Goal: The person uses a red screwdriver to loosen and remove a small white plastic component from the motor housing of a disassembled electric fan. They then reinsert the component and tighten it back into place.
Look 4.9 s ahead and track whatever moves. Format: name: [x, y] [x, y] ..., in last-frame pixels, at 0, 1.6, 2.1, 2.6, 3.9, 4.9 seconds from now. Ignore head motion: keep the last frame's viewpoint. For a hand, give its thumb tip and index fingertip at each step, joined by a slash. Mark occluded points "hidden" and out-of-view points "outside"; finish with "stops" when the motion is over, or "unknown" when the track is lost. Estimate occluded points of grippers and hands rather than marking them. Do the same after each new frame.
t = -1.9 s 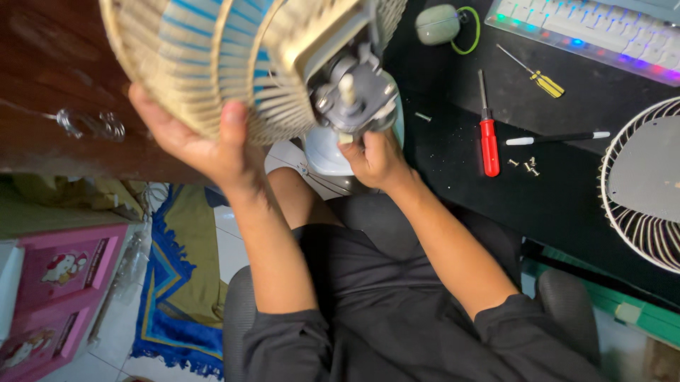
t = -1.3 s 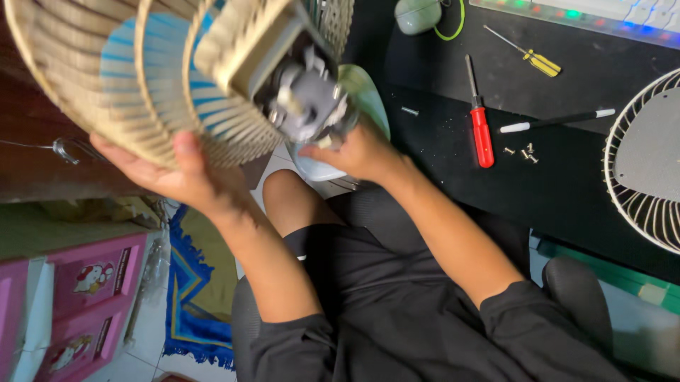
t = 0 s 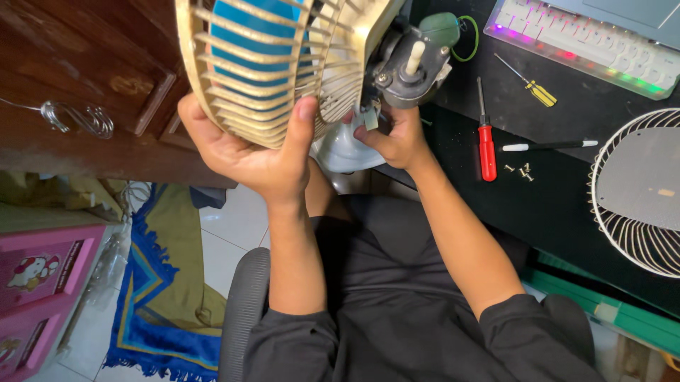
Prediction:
cream desk fan with blue blades: [335, 69] [337, 69] [337, 61] [333, 67] [330, 42] [325, 36]
right hand: [356, 130]/[354, 98] [382, 120]/[352, 102] [380, 122]/[349, 108] [384, 133]/[359, 92] [362, 127]/[372, 104] [357, 132]/[383, 100]

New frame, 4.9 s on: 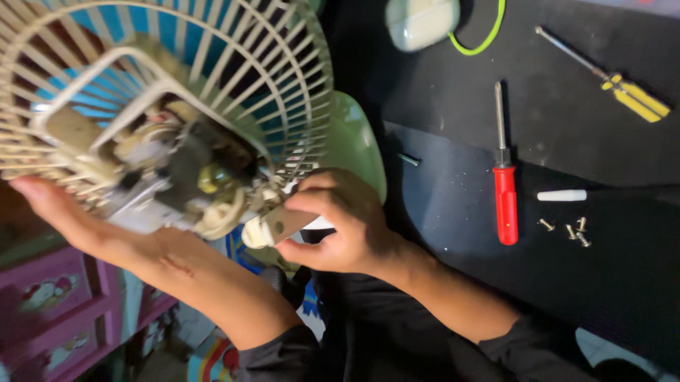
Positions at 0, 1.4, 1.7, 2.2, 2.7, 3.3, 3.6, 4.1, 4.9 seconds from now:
cream desk fan with blue blades: [186, 138] [189, 164] [181, 160] [191, 132] [192, 136] [199, 150] [193, 149] [196, 124] [193, 129]
left hand: [46, 206]/[14, 148] [130, 252]/[59, 272] [125, 243]/[57, 267] [114, 218]/[58, 220] [92, 247]/[44, 231] [119, 265]/[93, 245] [114, 263]/[94, 240] [46, 255]/[40, 210] [59, 238]/outside
right hand: [277, 234]/[292, 201] [279, 213]/[300, 175] [273, 238]/[297, 173] [277, 205]/[292, 156] [290, 205]/[291, 155] [290, 212]/[289, 155] [289, 215]/[290, 157] [290, 194]/[296, 143] [295, 178]/[297, 136]

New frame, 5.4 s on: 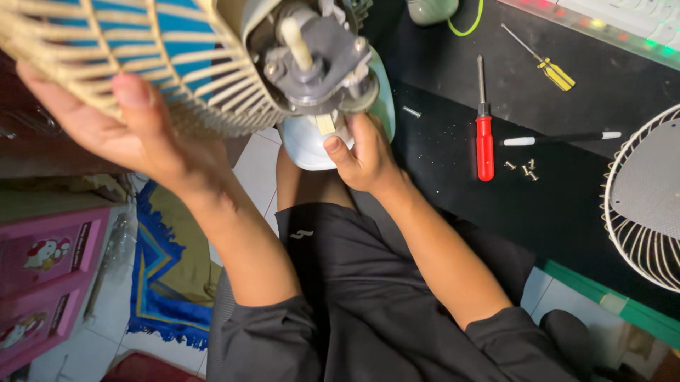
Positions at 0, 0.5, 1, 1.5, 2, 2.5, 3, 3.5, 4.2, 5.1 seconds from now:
cream desk fan with blue blades: [255, 64] [285, 67] [278, 75] [256, 79] [282, 72] [252, 51] [258, 54] [256, 59] [275, 76] [280, 47]
left hand: [151, 76]/[48, 26] [148, 34]/[82, 16] [152, 45]/[101, 50] [174, 108]/[110, 97] [223, 151]/[137, 125] [170, 122]/[98, 94] [131, 40]/[95, 22] [162, 102]/[97, 77] [221, 206]/[140, 171] [276, 179]/[205, 141]
right hand: [324, 141]/[324, 98] [312, 137]/[322, 108] [330, 146]/[322, 117] [341, 155]/[317, 117] [335, 139]/[328, 96] [337, 128]/[321, 103] [337, 120]/[320, 113] [343, 132]/[323, 109] [338, 141]/[328, 76] [331, 137]/[318, 85]

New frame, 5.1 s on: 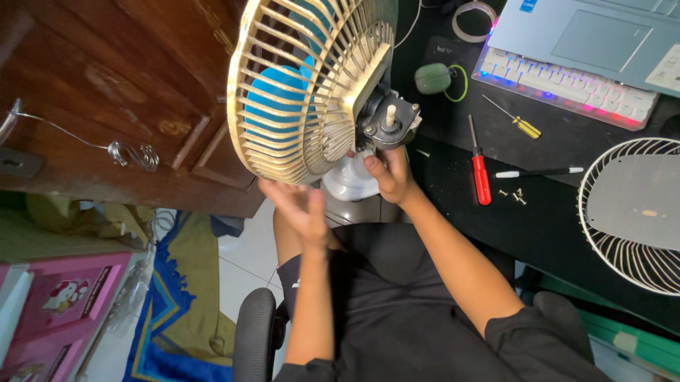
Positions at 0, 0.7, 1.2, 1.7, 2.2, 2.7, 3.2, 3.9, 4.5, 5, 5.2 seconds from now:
cream desk fan with blue blades: [340, 101] [338, 87] [341, 82] [343, 80] [346, 85] [350, 87] [350, 89] [334, 90] [307, 75] [307, 77] [309, 87]
long silver bolt: [423, 153] [423, 153] [423, 153] [423, 153] hidden hidden hidden [391, 131] [369, 140] [374, 139] [376, 139]
left hand: [323, 189]/[270, 159] [352, 143]/[352, 121] [351, 131]/[355, 138] [351, 127]/[344, 113] [353, 130]/[341, 117] [349, 131]/[346, 121] [350, 132]/[347, 123] [343, 131]/[341, 122] [335, 136]/[332, 126] stops
right hand: [369, 161]/[357, 130] [370, 149]/[364, 120] [371, 145]/[360, 132] [372, 140]/[359, 125] [375, 136]/[356, 131] [372, 146]/[357, 129] [413, 147]/[413, 134] [403, 133]/[397, 130] [392, 138]/[384, 128] [393, 133]/[388, 125] [389, 141]/[387, 129]

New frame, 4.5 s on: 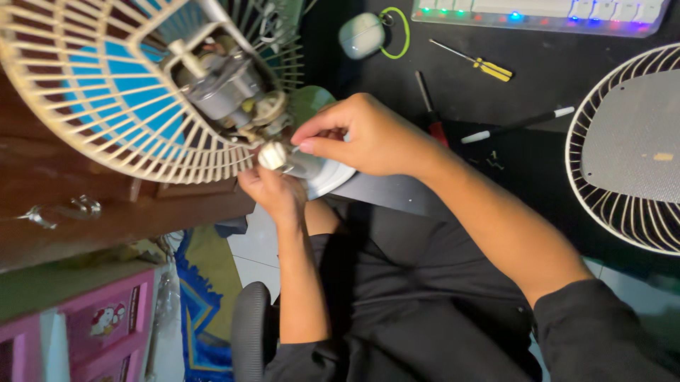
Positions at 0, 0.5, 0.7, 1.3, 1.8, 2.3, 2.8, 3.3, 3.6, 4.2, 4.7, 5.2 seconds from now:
cream desk fan with blue blades: [202, 95] [204, 97] [209, 109] [227, 125] [260, 108] [249, 110] [237, 117] [226, 108] [218, 106] [224, 108] [224, 109] [210, 108]
long silver bolt: [296, 147] [294, 152] [292, 155] hidden hidden hidden [288, 173] [293, 162] stops
left hand: [266, 149]/[259, 138] [267, 150]/[260, 139] [267, 151]/[258, 141] [273, 155]/[265, 144] [279, 153]/[269, 140] [281, 163]/[260, 144] [302, 175]/[259, 137] [293, 174]/[249, 138] [292, 174]/[264, 138] [293, 174]/[255, 135] [296, 175]/[248, 138] [287, 178]/[245, 143]
right hand: [308, 149]/[296, 138] [298, 150]/[291, 140] [293, 164]/[287, 150] [293, 170]/[295, 152] [293, 171]/[293, 157] [291, 173]/[294, 157] [294, 172]/[299, 160] [292, 171]/[297, 160] [291, 154]/[317, 182] [289, 162]/[304, 168] [297, 170]/[302, 160] [297, 168]/[300, 157]

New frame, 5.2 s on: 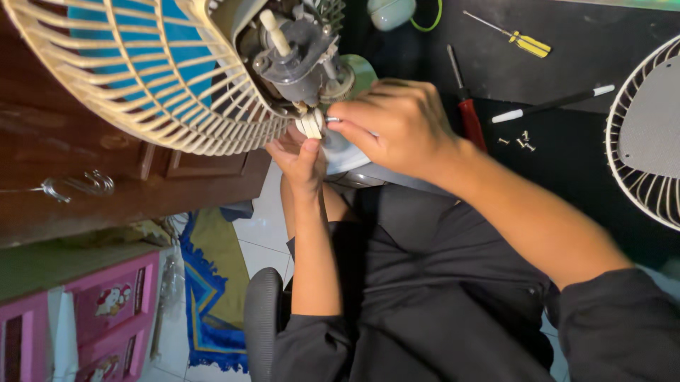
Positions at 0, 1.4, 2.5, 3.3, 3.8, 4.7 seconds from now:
cream desk fan with blue blades: [239, 69] [289, 50] hidden hidden hidden hidden
long silver bolt: [333, 120] [347, 108] [310, 168] [316, 181] [319, 190] [319, 183]
left hand: [311, 143]/[270, 108] [218, 90]/[192, 61] unknown
right hand: [332, 124]/[337, 112] [329, 150]/[341, 105] [310, 180]/[320, 163] [326, 191]/[304, 181] [332, 198]/[324, 184] [329, 193]/[325, 180]

